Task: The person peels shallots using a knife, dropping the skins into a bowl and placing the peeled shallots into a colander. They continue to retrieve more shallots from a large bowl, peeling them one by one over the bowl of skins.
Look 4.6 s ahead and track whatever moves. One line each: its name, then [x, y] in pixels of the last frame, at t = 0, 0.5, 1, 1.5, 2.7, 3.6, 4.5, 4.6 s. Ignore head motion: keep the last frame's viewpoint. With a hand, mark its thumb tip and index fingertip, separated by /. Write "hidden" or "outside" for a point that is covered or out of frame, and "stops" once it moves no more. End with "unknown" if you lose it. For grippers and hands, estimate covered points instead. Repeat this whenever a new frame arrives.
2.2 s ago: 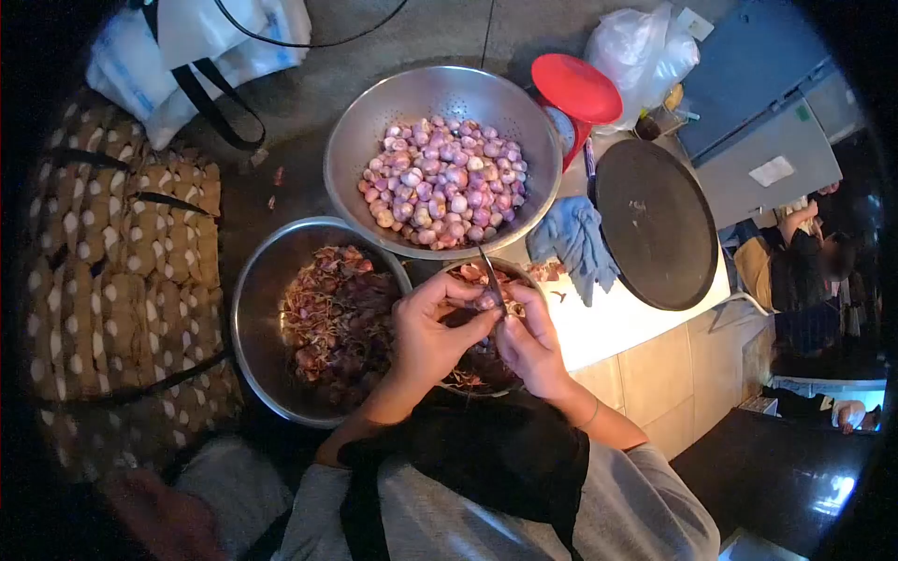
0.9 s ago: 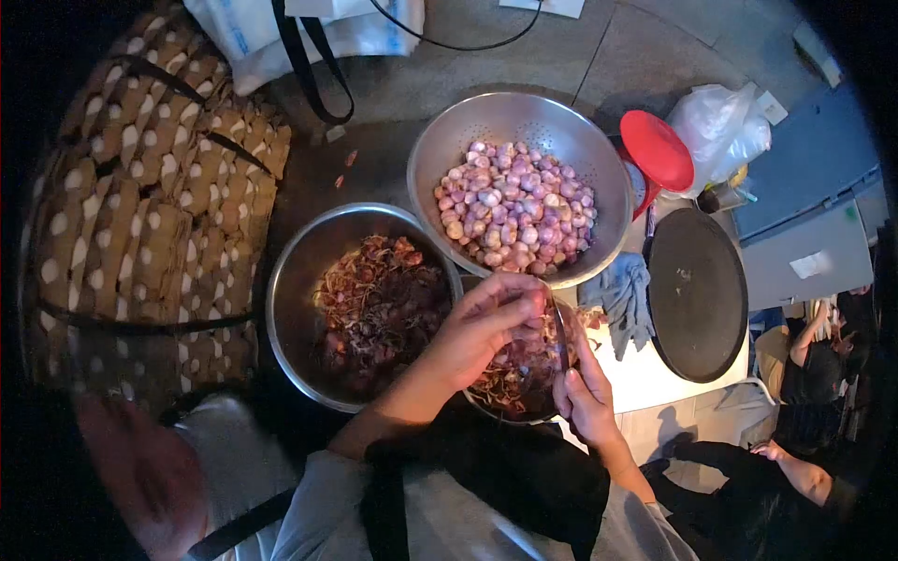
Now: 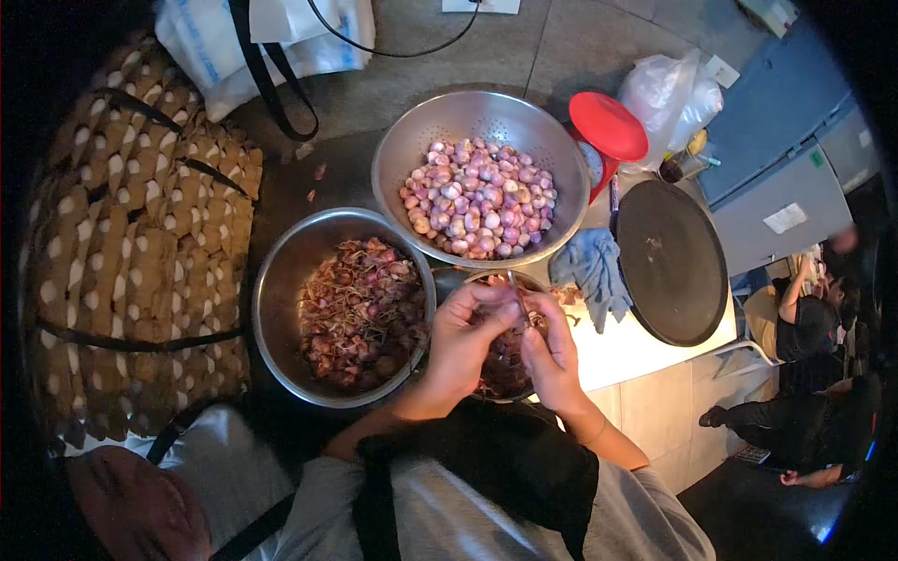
small paring knife: [522, 306] [526, 295] [536, 312] [541, 312] [533, 326] [536, 309] [530, 303] [536, 301]
small purple shallot: [511, 309] [512, 303] [502, 292] [470, 286] hidden hidden hidden hidden
left hand: [511, 310]/[507, 296] [511, 309]/[509, 283] [498, 302]/[500, 279] [465, 285]/[451, 270] [515, 312]/[491, 269] stops
right hand: [530, 331]/[531, 298] [534, 322]/[533, 298] [547, 342]/[533, 308] [553, 346]/[542, 308] [551, 358]/[537, 307] [544, 344]/[537, 308] [545, 337]/[531, 301] [550, 335]/[538, 299]

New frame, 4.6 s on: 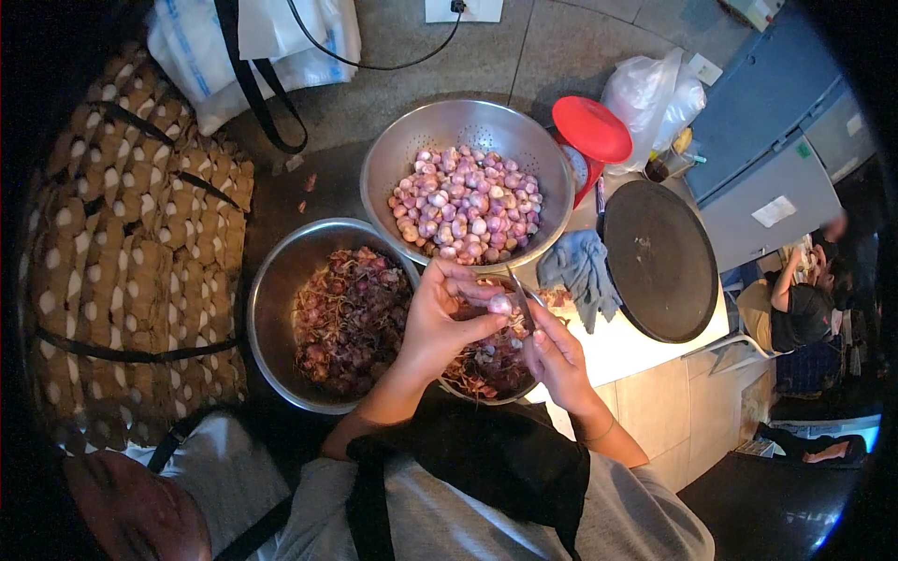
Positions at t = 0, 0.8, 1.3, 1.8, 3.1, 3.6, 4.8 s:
small paring knife: [522, 303] [528, 301] [505, 315] [527, 300] [516, 306] [512, 304] [559, 285]
small purple shallot: [500, 306] [503, 309] [497, 300] [495, 298] [502, 309] [499, 307] [492, 286]
left hand: [502, 319]/[471, 274] [502, 321]/[480, 277] [494, 305]/[489, 271] [488, 306]/[493, 277] [509, 319]/[488, 305] [503, 317]/[491, 300] [481, 286]/[492, 269]
right hand: [537, 335]/[524, 301] [539, 334]/[528, 299] [521, 344]/[518, 303] [537, 330]/[530, 293] [527, 343]/[522, 307] [528, 342]/[521, 306] [565, 318]/[561, 285]

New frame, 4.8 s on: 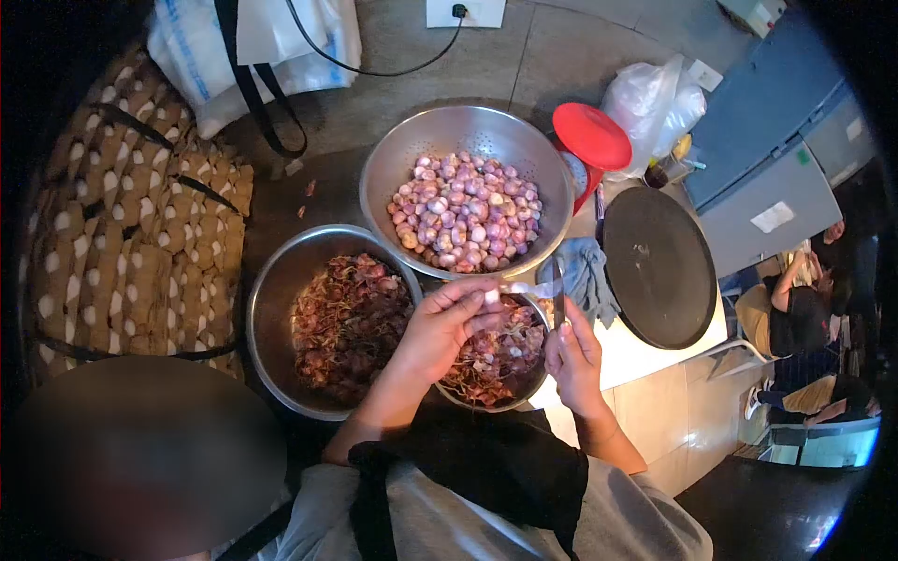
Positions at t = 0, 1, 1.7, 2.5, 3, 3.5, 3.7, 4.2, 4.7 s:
small paring knife: [558, 295] [507, 330] [528, 326] [542, 312] [530, 306] [491, 350] [485, 360] [479, 357] [485, 345]
reddish shallot with papery skin: hidden hidden [504, 310] hidden hidden [444, 345] [456, 351] [448, 350] [451, 356]
left hand: [480, 296]/[492, 278] [337, 298]/[329, 293] [506, 330]/[510, 289] [464, 345]/[468, 330] [475, 369]/[482, 341] [454, 342]/[462, 319] [454, 348]/[461, 325] [455, 355]/[457, 340] [471, 376]/[464, 357]
right hand: [564, 327]/[560, 294] [518, 353]/[509, 328] [537, 360]/[529, 314] [547, 341]/[539, 311] [540, 341]/[529, 308] [502, 376]/[488, 340] [501, 383]/[490, 344] [477, 378]/[464, 329] [493, 365]/[485, 350]

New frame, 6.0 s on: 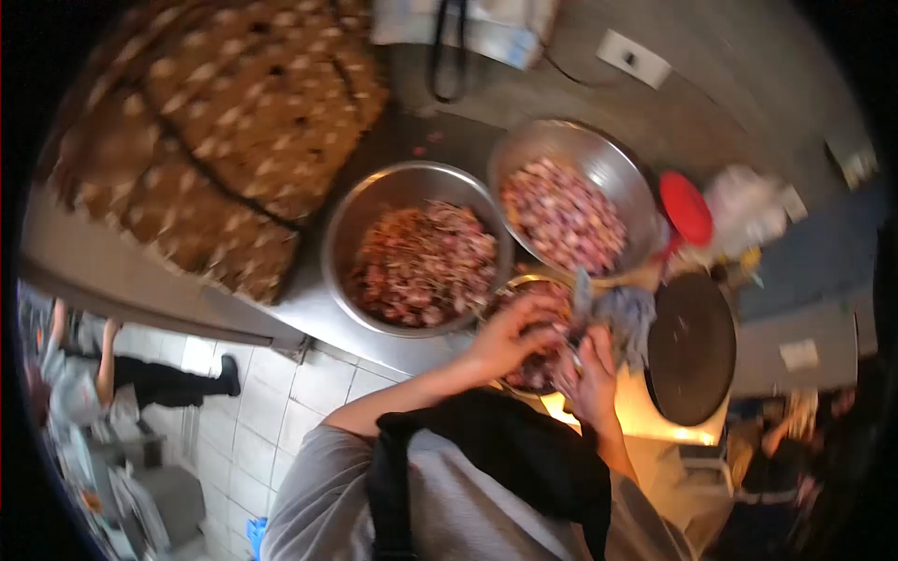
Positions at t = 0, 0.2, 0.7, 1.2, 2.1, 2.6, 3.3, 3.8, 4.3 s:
small paring knife: [581, 303] [597, 308] [558, 315] [591, 307] [572, 298] [585, 326] [554, 329] [560, 321] [567, 318]
reddish shallot with papery skin: [556, 330] [556, 333] [552, 317] [561, 315] [541, 317] [539, 326] [544, 313] [552, 324] [553, 310]
left hand: [555, 334]/[560, 307] [552, 332]/[558, 309] [548, 318]/[550, 305] [545, 316]/[550, 306] [535, 316]/[541, 304] [540, 334]/[545, 317] [544, 314]/[545, 289] [556, 333]/[554, 310] [543, 316]/[548, 302]
right hand: [588, 341]/[582, 345] [602, 332]/[597, 339] [562, 353]/[567, 319] [592, 334]/[593, 307] [572, 337]/[577, 308] [584, 358]/[590, 330] [564, 364]/[569, 331] [566, 350]/[573, 320] [573, 357]/[573, 321]

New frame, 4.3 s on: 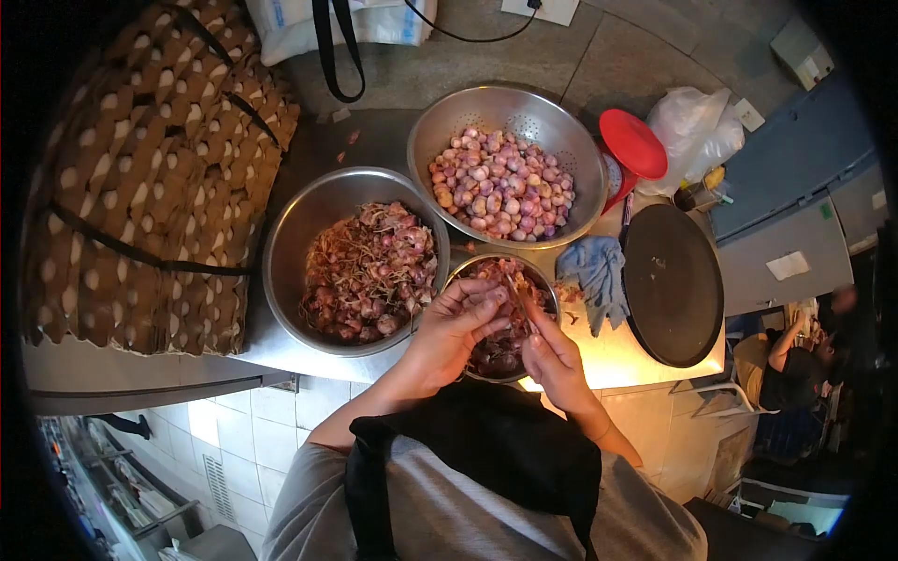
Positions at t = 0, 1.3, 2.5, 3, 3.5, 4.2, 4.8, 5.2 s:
small paring knife: [516, 299] [527, 291] [526, 292] [482, 293] [514, 279] [506, 304] [524, 290] [514, 298]
reddish shallot with papery skin: [498, 295] [501, 303] [487, 295] [449, 306] [457, 314] [498, 307] stops
left hand: [488, 303]/[491, 287] [502, 316]/[499, 284] [487, 298]/[495, 280] [459, 312]/[458, 297] [460, 320]/[461, 303] [496, 312]/[495, 300] [494, 307]/[495, 293] [501, 313]/[495, 298]
right hand: [532, 339]/[525, 300] [538, 317]/[528, 288] [530, 318]/[528, 281] [490, 322]/[489, 284] [528, 313]/[526, 282] [526, 341]/[519, 304] [537, 327]/[524, 297] [529, 331]/[525, 296]

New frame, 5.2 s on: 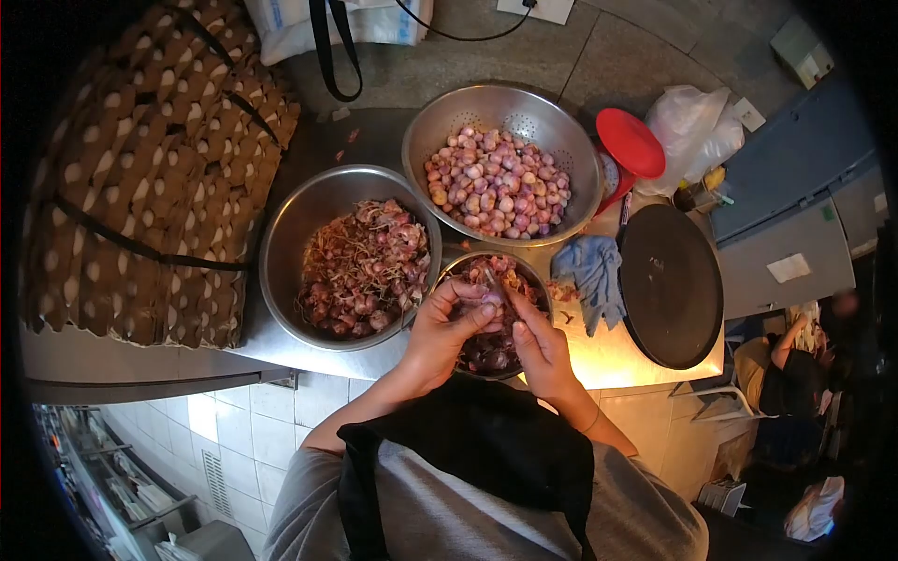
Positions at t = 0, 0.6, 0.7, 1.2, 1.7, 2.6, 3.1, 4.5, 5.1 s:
small paring knife: [502, 295] [520, 288] [503, 293] [490, 299] [496, 299] [501, 290] [497, 291] [482, 300] [505, 300]
reddish shallot with papery skin: [490, 302] [490, 298] [489, 297] [476, 302] [483, 303] [477, 292] [481, 296] [468, 303] [485, 300]
left hand: [488, 309]/[482, 294] [481, 309]/[483, 288] [482, 307]/[484, 286] [481, 311]/[478, 290] [485, 311]/[476, 282] [475, 296]/[475, 288] stops

